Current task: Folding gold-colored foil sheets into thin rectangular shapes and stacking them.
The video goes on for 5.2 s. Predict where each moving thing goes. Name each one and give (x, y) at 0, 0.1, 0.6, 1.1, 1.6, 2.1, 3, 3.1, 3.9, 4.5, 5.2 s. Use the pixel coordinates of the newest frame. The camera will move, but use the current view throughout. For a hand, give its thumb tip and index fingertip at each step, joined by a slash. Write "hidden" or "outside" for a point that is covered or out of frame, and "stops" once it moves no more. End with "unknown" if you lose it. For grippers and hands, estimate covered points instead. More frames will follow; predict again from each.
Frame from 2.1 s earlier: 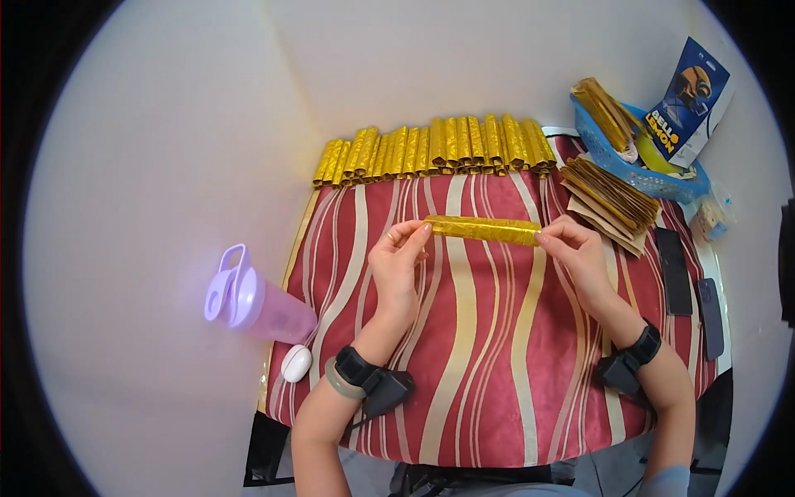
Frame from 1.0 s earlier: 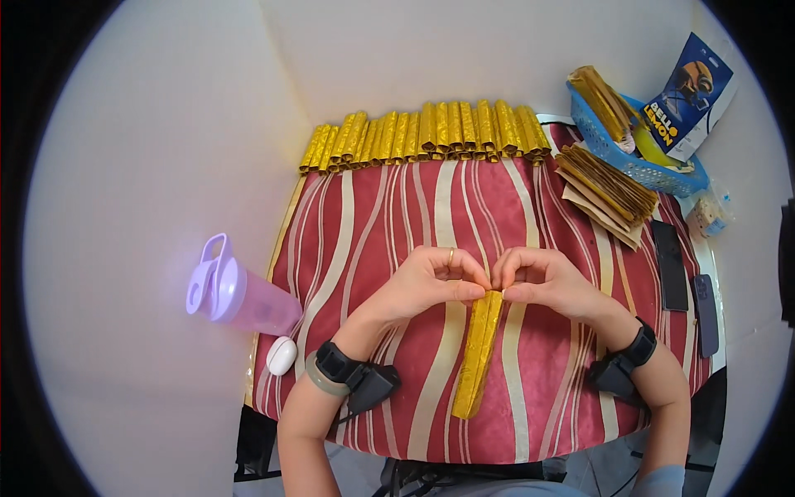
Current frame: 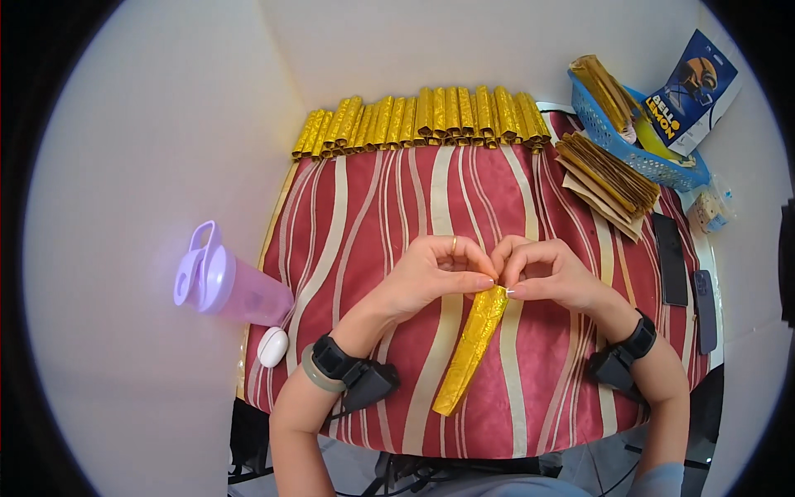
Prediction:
gold foil paper tube: (471, 350) (471, 350) (469, 348) (465, 347) (461, 345) (462, 343) (462, 285) (474, 254) (494, 243) (550, 114) (533, 117)
left hand: (488, 282)/(490, 273) (489, 280)/(492, 270) (491, 281)/(493, 266) (491, 280)/(489, 266) (490, 277)/(488, 264) (494, 281)/(489, 270) (491, 257)/(493, 222) (491, 254)/(492, 213) (483, 260)/(491, 225) (433, 232)/(440, 221) (441, 235)/(452, 231)
right hand: (507, 298)/(507, 294) (509, 299)/(507, 294) (513, 302)/(511, 297) (512, 301)/(511, 295) (510, 299)/(511, 295) (507, 299)/(508, 297) (510, 257)/(507, 255) (511, 250)/(508, 248) (509, 238)/(502, 226) (556, 160)/(567, 131) (522, 162)/(520, 142)

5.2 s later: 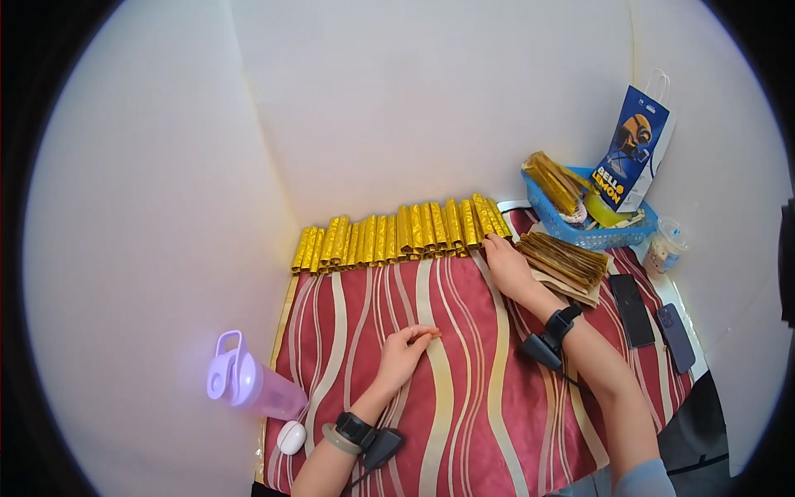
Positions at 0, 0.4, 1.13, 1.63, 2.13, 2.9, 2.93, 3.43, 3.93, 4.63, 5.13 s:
gold foil sheet with beige backing: hidden hidden hidden (554, 274) (464, 317) (448, 327) (448, 328) (448, 329) (448, 329) (472, 358) (478, 373)
left hand: (428, 336)/(437, 331) (426, 335)/(435, 332) (424, 336)/(433, 335) (423, 333)/(433, 331) (445, 358)/(444, 336) (429, 366)/(426, 359) (430, 366)/(426, 359) (430, 366)/(424, 350) (426, 373)/(451, 362) (437, 372)/(435, 346) (440, 380)/(444, 362)
right hand: (490, 261)/(487, 244) (486, 263)/(481, 240) (501, 265)/(497, 257) (549, 289)/(555, 284) (467, 357)/(467, 351) (482, 350)/(483, 345) (482, 350)/(483, 344) (485, 349)/(484, 333) (479, 397)/(462, 352) (472, 454)/(469, 414) (470, 398)/(459, 352)

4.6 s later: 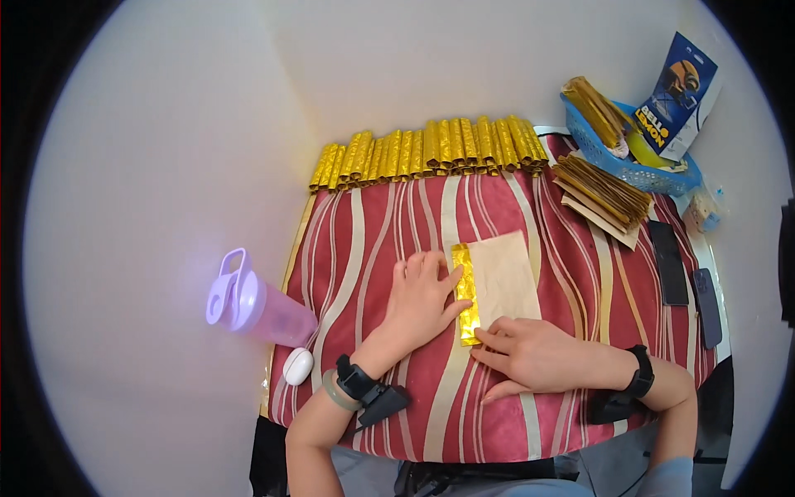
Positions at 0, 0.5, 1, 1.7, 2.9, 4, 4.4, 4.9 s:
gold foil sheet with beige backing: (497, 287) (501, 305) (478, 313) (485, 309) (481, 293) (484, 290) (484, 292) (490, 283)
left hand: (458, 300)/(457, 271) (460, 310)/(466, 290) (449, 304)/(469, 290) (463, 323)/(457, 304) (460, 332)/(455, 320) (453, 318)/(445, 309) (453, 325)/(467, 286) (452, 329)/(469, 294)
right hand: (487, 397)/(489, 350) (490, 332)/(483, 279) (489, 344)/(483, 281) (513, 323)/(509, 276) (514, 328)/(513, 295) (516, 302)/(530, 295) (523, 305)/(529, 291) (455, 327)/(457, 269)

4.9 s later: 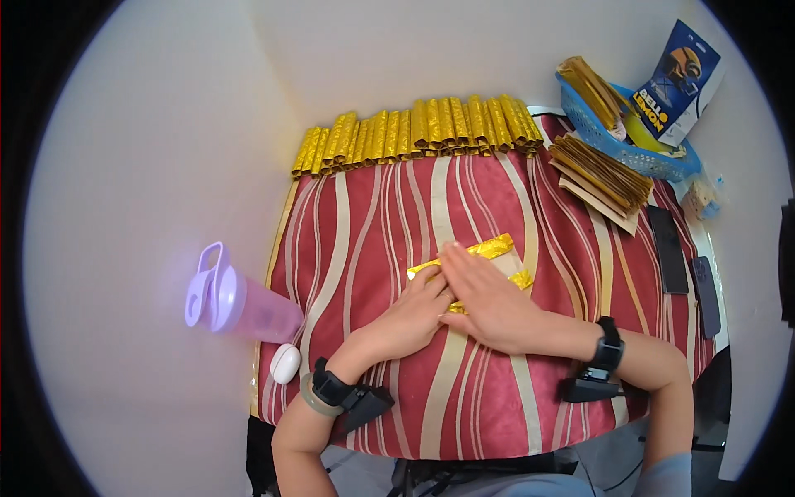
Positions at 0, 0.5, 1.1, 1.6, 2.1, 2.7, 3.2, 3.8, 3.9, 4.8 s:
gold foil sheet with beige backing: (484, 270) (465, 283) (447, 283) (464, 283) (470, 279) (464, 282) (472, 277) (474, 270) stops
left hand: (445, 318)/(462, 281) (445, 319)/(458, 275) (507, 302)/(498, 240) (459, 303)/(443, 255) (452, 305)/(439, 257) (451, 307)/(439, 260) (442, 294)/(434, 244) (453, 291)/(432, 264) (452, 287)/(433, 253) (458, 303)/(444, 265)
right hand: (448, 317)/(450, 255) (470, 305)/(471, 250) (479, 305)/(472, 256) (481, 296)/(480, 246) (504, 289)/(503, 239) (466, 307)/(464, 253) (500, 305)/(500, 253) (509, 274)/(500, 262) (504, 277)/(495, 264) (499, 276)/(482, 237)

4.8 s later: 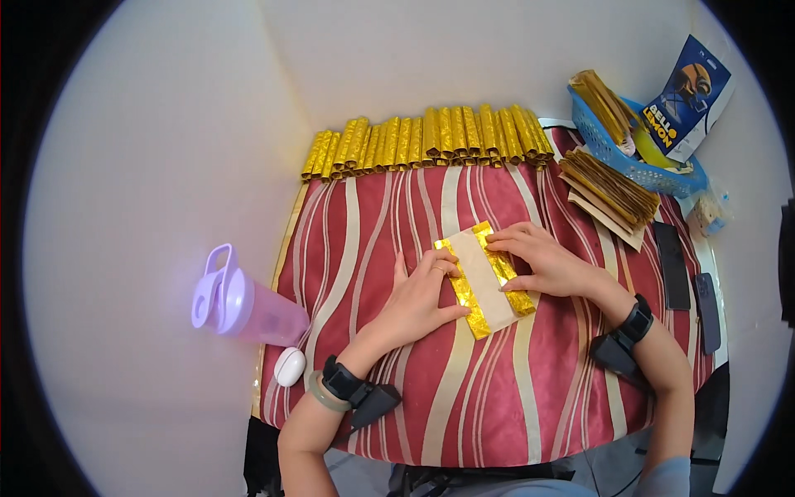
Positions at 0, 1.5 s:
gold foil sheet with beige backing: (484, 280) (479, 300)
left hand: (464, 313)/(453, 274) (454, 349)/(448, 330)
right hand: (506, 288)/(491, 248) (509, 352)/(513, 323)

